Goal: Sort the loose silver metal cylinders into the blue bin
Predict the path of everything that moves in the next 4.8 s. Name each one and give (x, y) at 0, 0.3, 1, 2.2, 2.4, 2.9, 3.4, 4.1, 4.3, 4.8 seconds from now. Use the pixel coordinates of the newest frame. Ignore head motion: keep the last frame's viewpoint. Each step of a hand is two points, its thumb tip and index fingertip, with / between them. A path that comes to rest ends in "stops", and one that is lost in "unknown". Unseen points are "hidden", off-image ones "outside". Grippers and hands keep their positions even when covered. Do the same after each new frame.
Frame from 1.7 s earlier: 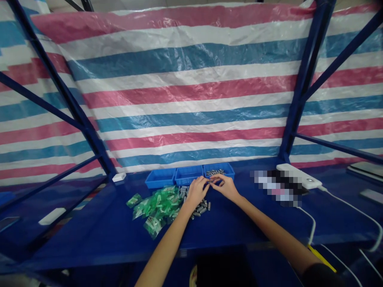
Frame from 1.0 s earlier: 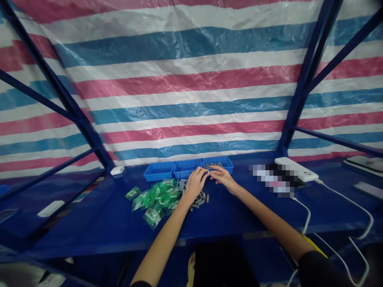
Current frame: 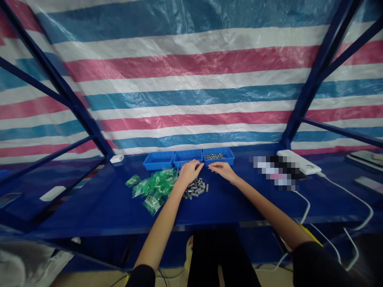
small silver metal cylinder: hidden hidden hidden (206, 165) (205, 165) (217, 158) hidden hidden hidden hidden
left hand: (203, 164)/(202, 168) (198, 169)/(196, 170) (199, 176)/(197, 175) (206, 166)/(206, 164) (206, 168)/(206, 162) (202, 177)/(200, 176) (203, 179)/(201, 179) (206, 174)/(204, 175) (206, 172)/(205, 172) (206, 168)/(206, 168)
right hand: (209, 167)/(208, 167) (209, 173)/(210, 173) (213, 164)/(212, 162) (207, 169)/(206, 167) (207, 168)/(206, 166) (216, 159)/(216, 158) (212, 166)/(209, 165) (206, 177)/(205, 175) (207, 173)/(206, 172) (206, 172)/(204, 172)

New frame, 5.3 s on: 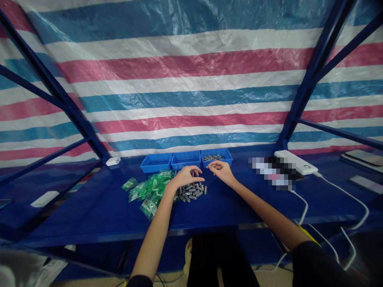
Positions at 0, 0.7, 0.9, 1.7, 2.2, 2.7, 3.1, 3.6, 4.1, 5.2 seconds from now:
small silver metal cylinder: hidden (203, 175) (206, 167) (211, 161) hidden hidden hidden hidden hidden hidden
small silver metal cylinder: hidden hidden hidden hidden hidden (204, 175) (204, 168) (214, 160) hidden hidden
left hand: (205, 179)/(203, 174) (204, 176)/(204, 175) (206, 169)/(206, 169) (206, 182)/(203, 178) (205, 187)/(202, 185) (205, 177)/(204, 176) (205, 169)/(204, 169) (209, 178)/(211, 175) (202, 170)/(202, 172) (208, 171)/(207, 176)
right hand: (208, 166)/(209, 167) (214, 160)/(214, 155) (208, 165)/(205, 163) (211, 162)/(211, 162) (208, 166)/(207, 164) (205, 170)/(203, 169) (206, 169)/(204, 171) (212, 161)/(213, 158) (207, 184)/(204, 178) (209, 173)/(206, 167)

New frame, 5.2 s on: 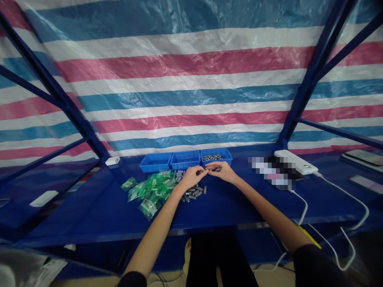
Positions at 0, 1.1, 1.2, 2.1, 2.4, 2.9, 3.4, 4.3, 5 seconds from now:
small silver metal cylinder: hidden hidden hidden hidden hidden (201, 173) (203, 167) (209, 157) hidden
left hand: (207, 170)/(206, 176) (202, 167)/(202, 174) (200, 170)/(198, 173) (200, 179)/(199, 179) (199, 174)/(199, 176) (203, 172)/(199, 178) (204, 167)/(202, 175) (191, 157)/(193, 165) (188, 157)/(192, 164)
right hand: (208, 172)/(205, 167) (207, 167)/(206, 166) (208, 164)/(208, 165) (204, 177)/(202, 176) (200, 182)/(201, 178) (202, 177)/(201, 174) (205, 171)/(200, 166) (210, 163)/(208, 157) (195, 187)/(191, 182)

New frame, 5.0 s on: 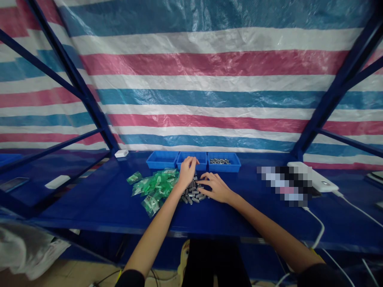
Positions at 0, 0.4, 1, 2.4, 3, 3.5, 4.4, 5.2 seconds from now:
left hand: (196, 158)/(199, 165) (201, 162)/(203, 169) (213, 174)/(210, 172) (196, 159)/(195, 155) (205, 165)/(204, 174) (209, 169)/(206, 175) (194, 160)/(195, 162) (199, 163)/(199, 166)
right hand: (200, 190)/(196, 184) (209, 180)/(204, 179) (212, 170)/(209, 169) (206, 185)/(203, 180) (210, 174)/(208, 170) (210, 173)/(209, 167) (212, 171)/(212, 164) (202, 189)/(198, 184)

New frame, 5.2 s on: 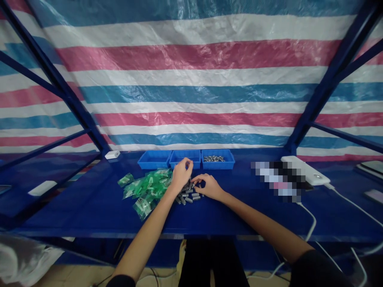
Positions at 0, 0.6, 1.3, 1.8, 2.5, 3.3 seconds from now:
left hand: (192, 161)/(192, 165) (195, 164)/(193, 170) (204, 168)/(204, 167) (200, 167)/(200, 165) (190, 162)/(192, 161) (199, 165)/(200, 165)
right hand: (196, 188)/(191, 183) (199, 184)/(196, 179) (207, 166)/(203, 164) (210, 162)/(208, 162) (241, 160)/(238, 154) (312, 186)/(308, 172)

